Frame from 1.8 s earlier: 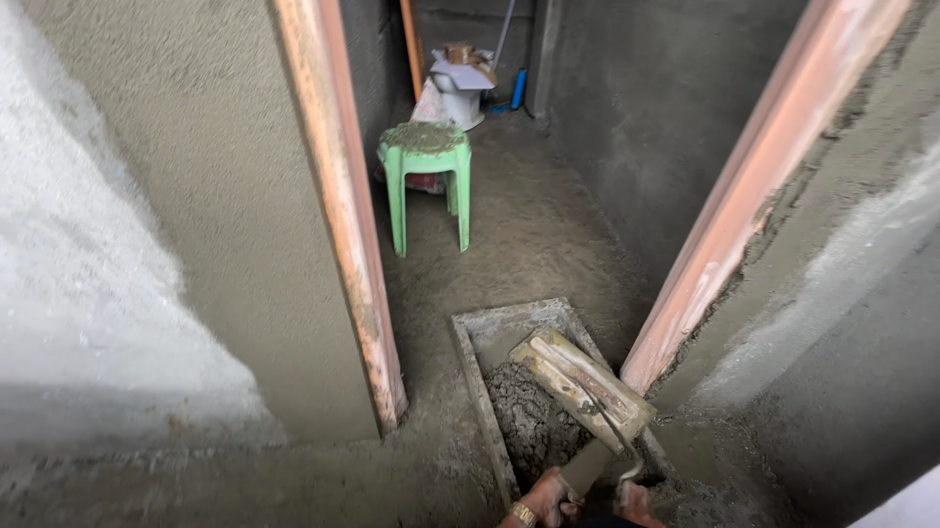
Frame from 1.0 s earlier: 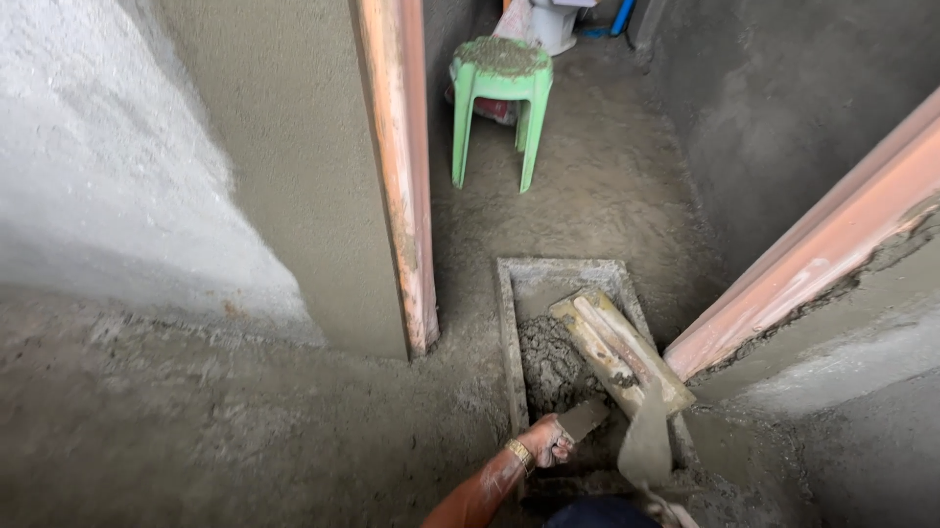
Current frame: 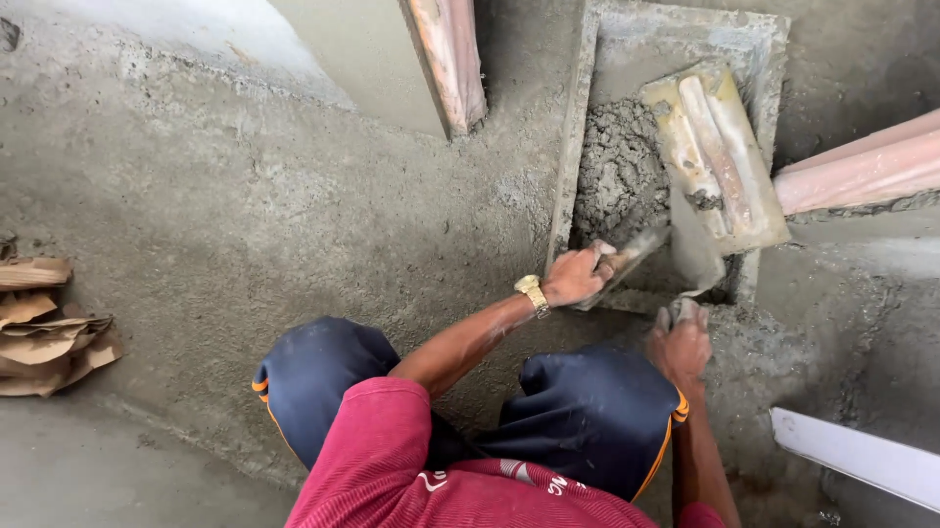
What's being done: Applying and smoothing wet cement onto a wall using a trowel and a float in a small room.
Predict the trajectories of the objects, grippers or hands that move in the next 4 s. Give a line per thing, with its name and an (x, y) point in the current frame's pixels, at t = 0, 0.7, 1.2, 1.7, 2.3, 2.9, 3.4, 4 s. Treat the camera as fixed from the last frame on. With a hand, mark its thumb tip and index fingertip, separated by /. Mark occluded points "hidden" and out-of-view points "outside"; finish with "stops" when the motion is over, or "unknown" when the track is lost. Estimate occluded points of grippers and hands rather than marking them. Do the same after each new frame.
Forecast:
rectangular steel finishing trowel: (623, 264) (617, 241) (455, 110) (280, 65) (575, 196) (607, 215) (410, 166) (341, 4)
pointed masonry trowel: (693, 246) (701, 239) (722, 252) (737, 264) (663, 297) (627, 253) (691, 220) (714, 247)
left hand: (612, 270)/(607, 255) (589, 268)/(582, 252) (449, 176)/(431, 152) (305, 96)/(281, 62) (547, 219)/(554, 199) (580, 223)/(577, 220) (445, 187)/(430, 188) outside
right hand: (658, 311)/(676, 308) (673, 316)/(701, 309) (677, 305)/(695, 305) (687, 310)/(696, 313) (620, 343)/(645, 340) (617, 303)/(639, 301) (643, 269)/(660, 272) (657, 290)/(667, 298)

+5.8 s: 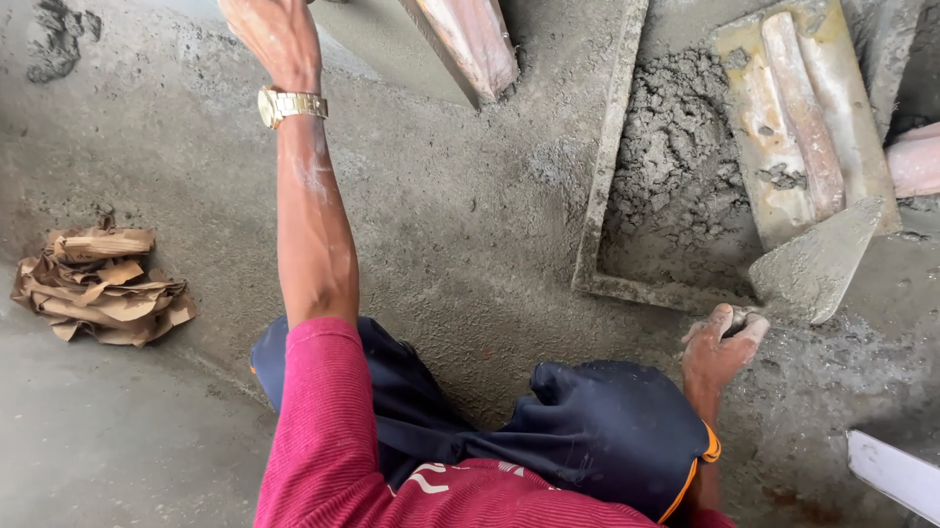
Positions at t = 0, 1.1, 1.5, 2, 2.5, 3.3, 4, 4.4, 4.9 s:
rectangular steel finishing trowel: hidden (393, 46) (365, 46) (394, 95) (413, 86) (290, 70) (339, 45) (270, 49) (185, 111)
pointed masonry trowel: (814, 268) (813, 283) (834, 294) (822, 301) (810, 298) (853, 301) (848, 306) (833, 281) (718, 218)
left hand: outside (398, 60)/(382, 51) (363, 43)/(351, 43) (405, 106)/(401, 105) (422, 110)/(398, 98) (284, 69)/(259, 69) (340, 74)/(349, 70) (287, 57)/(279, 61) (201, 114)/(195, 123)
right hand: (731, 305)/(733, 319) (730, 316)/(729, 339) (748, 326)/(746, 348) (738, 332)/(737, 357) (731, 328)/(728, 354) (758, 335)/(797, 360) (760, 337)/(790, 353) (759, 326)/(769, 346) (732, 267)/(743, 228)

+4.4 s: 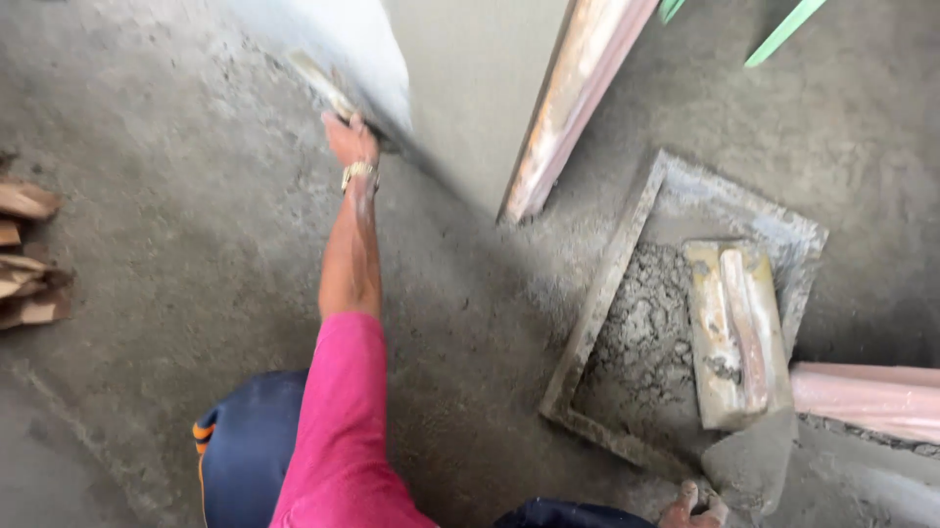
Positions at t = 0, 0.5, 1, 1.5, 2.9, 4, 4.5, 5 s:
rectangular steel finishing trowel: (341, 103) (228, 115) (259, 198) (247, 200) (252, 196) (257, 194) (263, 206) (249, 193)
pointed masonry trowel: (752, 463) (673, 385) (672, 371) stops
left hand: (354, 115)/(343, 115) (243, 124)/(232, 130) (255, 207)/(260, 208) (248, 206)/(256, 212) (250, 199)/(255, 205) (255, 204)/(262, 208) (257, 208)/(261, 212) (250, 203)/(254, 207)
right hand: (695, 490)/(701, 511) (683, 431)/(697, 400) (420, 208)/(374, 191) (386, 151)/(353, 149) (441, 139)/(444, 133) unknown

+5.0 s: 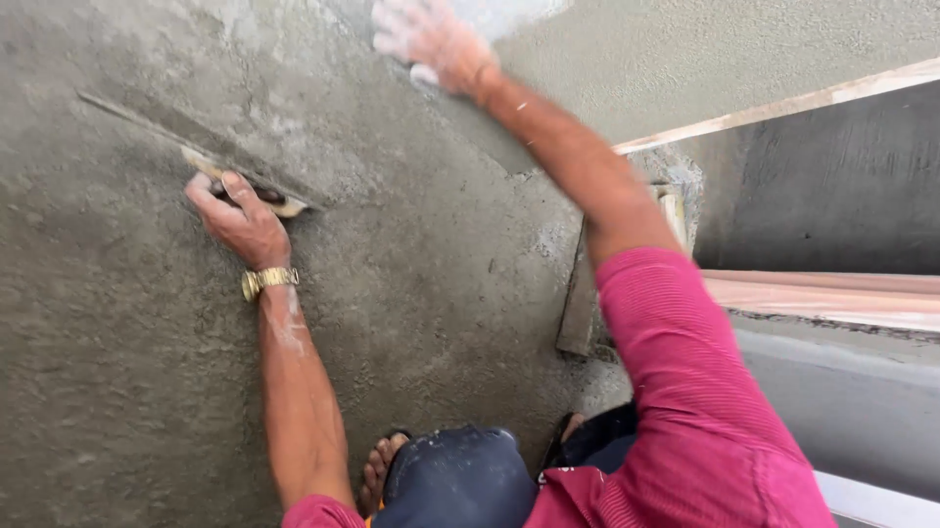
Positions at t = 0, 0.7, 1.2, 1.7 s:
rectangular steel finishing trowel: (213, 158) (228, 162) (241, 281) (345, 421)
left hand: (227, 178)/(219, 181) (237, 176)/(230, 174) (272, 314)/(269, 311) (418, 447)/(384, 436)
right hand: (409, 74)/(375, 33) outside unknown

